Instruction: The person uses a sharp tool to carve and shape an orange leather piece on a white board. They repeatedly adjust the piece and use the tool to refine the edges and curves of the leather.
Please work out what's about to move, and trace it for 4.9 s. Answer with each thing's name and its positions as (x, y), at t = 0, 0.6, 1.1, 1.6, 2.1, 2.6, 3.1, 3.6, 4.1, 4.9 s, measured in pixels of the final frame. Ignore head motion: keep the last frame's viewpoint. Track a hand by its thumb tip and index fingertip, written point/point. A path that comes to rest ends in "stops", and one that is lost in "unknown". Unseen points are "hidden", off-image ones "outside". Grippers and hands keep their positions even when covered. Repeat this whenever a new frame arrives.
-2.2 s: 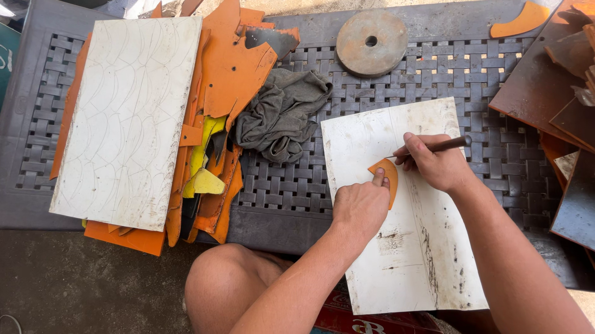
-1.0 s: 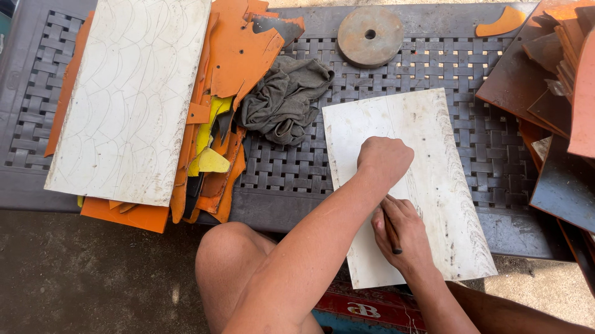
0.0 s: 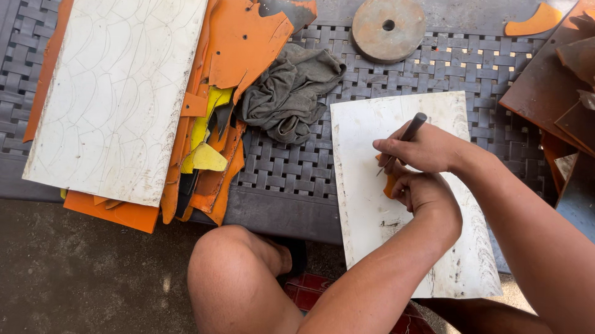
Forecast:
small curved orange leather piece: (388, 180) (388, 186) (387, 186) (390, 171) (393, 167) (385, 188) (385, 215) (417, 183) (425, 172) (422, 172)
awl with dark wooden handle: (404, 139) (403, 144) (369, 164) (403, 114) (423, 98) (488, 232) (494, 242) (440, 220) (441, 213) (440, 213)
left hand: (409, 207)/(403, 192) (408, 207)/(402, 201) (409, 203)/(405, 201) (408, 200)/(402, 199) (405, 195)/(398, 194) (369, 229)/(364, 222) (360, 200)/(387, 179) (409, 202)/(407, 169) (419, 190)/(420, 165) (418, 188)/(419, 164)
right hand: (377, 142)/(383, 161) (373, 154)/(386, 175) (355, 161)/(375, 162) (378, 116)/(385, 137) (402, 108)/(421, 128) (458, 224)/(483, 216) (481, 217)/(485, 211) (410, 216)/(419, 185) (417, 200)/(425, 180) (415, 200)/(424, 180)

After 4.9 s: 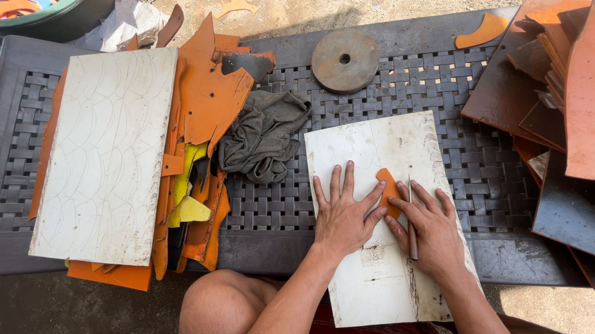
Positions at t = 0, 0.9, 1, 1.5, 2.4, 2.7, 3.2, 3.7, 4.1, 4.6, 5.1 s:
small curved orange leather piece: (389, 192) (389, 193) (388, 193) (389, 193) (388, 192) (391, 188) (393, 186) (394, 188) (393, 187) (398, 214) hidden
awl with dark wooden handle: (412, 230) (413, 230) (413, 230) (413, 230) (411, 230) (413, 228) (435, 171) (440, 217) (455, 244) (422, 250) (426, 252)
left hand: (386, 209)/(385, 185) (367, 207)/(385, 186) (367, 207)/(385, 186) (367, 208)/(385, 186) (373, 209)/(384, 184) (378, 212)/(383, 189) (374, 211)/(376, 199) (373, 207)/(382, 186) (374, 206)/(376, 203) (384, 199)/(386, 200) (386, 202)/(388, 204)
right hand: (386, 221)/(392, 200) (389, 219)/(392, 200) (390, 219)/(393, 200) (392, 218)/(393, 200) (390, 220)/(393, 202) (395, 219)/(396, 197) (417, 158)/(402, 167) (419, 200)/(413, 210) (431, 221)/(412, 222) (400, 228)/(390, 230) (412, 229)/(415, 243)

